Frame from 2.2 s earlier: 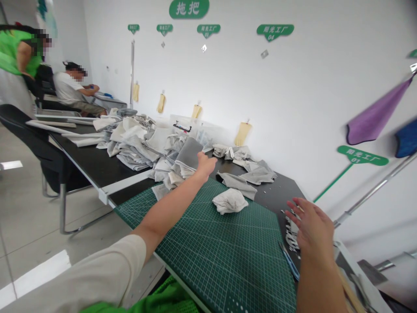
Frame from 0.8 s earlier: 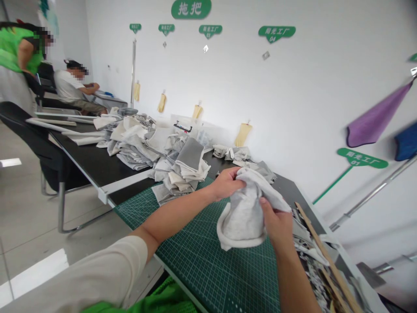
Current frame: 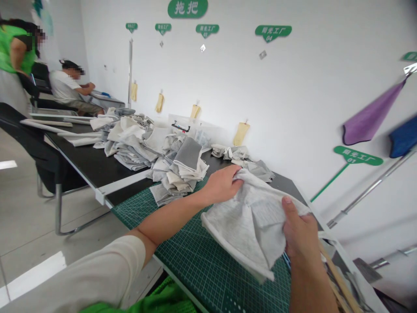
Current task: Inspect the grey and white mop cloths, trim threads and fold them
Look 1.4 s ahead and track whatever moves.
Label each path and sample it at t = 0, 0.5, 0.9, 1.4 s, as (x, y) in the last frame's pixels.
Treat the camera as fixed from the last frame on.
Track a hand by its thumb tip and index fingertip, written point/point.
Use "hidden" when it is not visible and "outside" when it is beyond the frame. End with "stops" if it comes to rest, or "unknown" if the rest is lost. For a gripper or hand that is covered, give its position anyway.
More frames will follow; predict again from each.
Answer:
light grey-white mop cloth: (253, 222) (253, 243) (240, 237) (251, 221)
left hand: (242, 181)/(244, 171) (268, 235)/(270, 198) (257, 206)/(255, 208) (236, 170)/(238, 175)
right hand: (283, 197)/(276, 203) (279, 195)/(265, 200) (267, 196)/(259, 194) (267, 203)/(271, 212)

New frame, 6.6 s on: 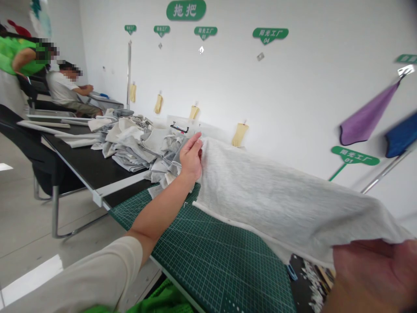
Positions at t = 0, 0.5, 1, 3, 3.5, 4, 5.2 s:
light grey-white mop cloth: (283, 202) (279, 226) (267, 195) (276, 198) (272, 235) (235, 220) (237, 217)
left hand: (202, 141)/(199, 134) (204, 142)/(204, 135) (220, 153)/(204, 127) (209, 145)/(204, 132) (215, 154)/(216, 138) (223, 176)/(227, 175) (222, 225)/(219, 219)

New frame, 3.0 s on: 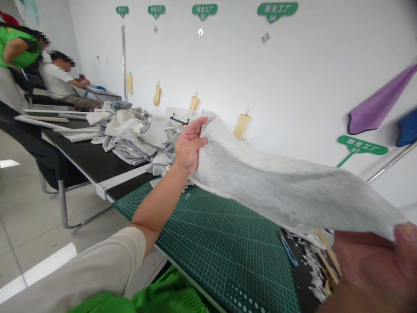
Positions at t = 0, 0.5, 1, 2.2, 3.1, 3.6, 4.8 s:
light grey-white mop cloth: (283, 190) (278, 227) (238, 212) (240, 208) (240, 208) (235, 208) (242, 206)
left hand: (211, 134)/(205, 119) (217, 144)/(218, 127) (226, 168)/(230, 166) (225, 217)/(221, 210) (222, 216)/(223, 210) (224, 219)/(223, 211) (215, 201)/(215, 195)

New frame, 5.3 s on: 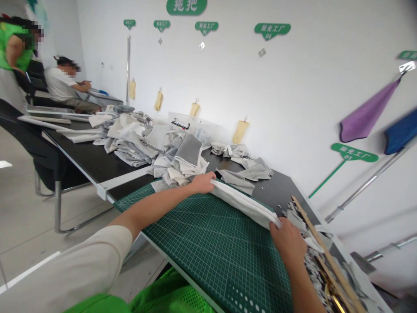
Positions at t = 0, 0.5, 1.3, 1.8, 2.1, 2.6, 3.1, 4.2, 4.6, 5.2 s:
light grey-white mop cloth: (245, 203) (250, 205) (247, 211) (241, 208) (241, 208) (240, 207) (240, 207) (249, 211) (246, 214) (244, 217)
left hand: (211, 185)/(215, 178) (209, 180)/(214, 176) (208, 186)/(212, 181) (207, 192)/(211, 189) (207, 192)/(211, 189) (208, 192)/(211, 189) (207, 192)/(211, 185) (212, 177)/(212, 182) (211, 183)/(209, 183) (211, 190)/(209, 189)
right hand: (274, 222)/(278, 223) (285, 223)/(290, 222) (281, 223)/(290, 218) (269, 224)/(273, 219) (268, 225)/(270, 220) (269, 228)/(263, 222) (264, 225)/(263, 221) (286, 222)/(289, 221) (287, 224)/(287, 220) (281, 220)/(282, 229)

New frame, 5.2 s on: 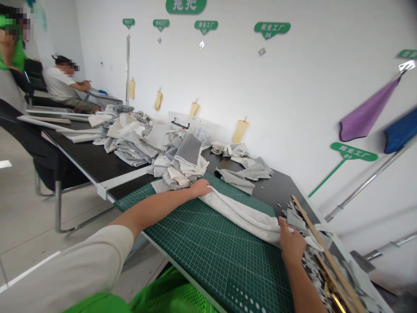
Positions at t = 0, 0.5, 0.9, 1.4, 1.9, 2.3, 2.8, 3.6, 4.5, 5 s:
left hand: (211, 189)/(209, 188) (210, 195)/(207, 193) (210, 190)/(210, 189) (212, 189)/(211, 188) (211, 187)/(212, 185) (212, 186)/(214, 183) (212, 184)/(214, 181) (213, 183)/(214, 180) (211, 185)/(213, 183) (212, 194)/(214, 192)

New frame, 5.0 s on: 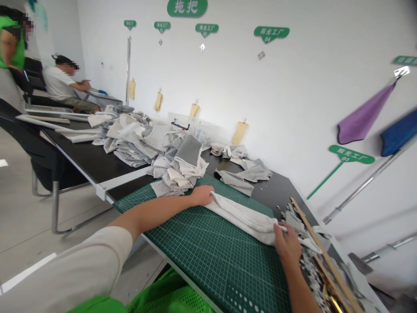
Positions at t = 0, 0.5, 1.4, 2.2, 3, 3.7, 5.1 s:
right hand: (277, 226)/(279, 224) (275, 229)/(277, 225) (274, 229)/(276, 222) (273, 225)/(276, 221) (271, 225)/(273, 224) (271, 225)/(273, 225) (289, 227)/(288, 222)

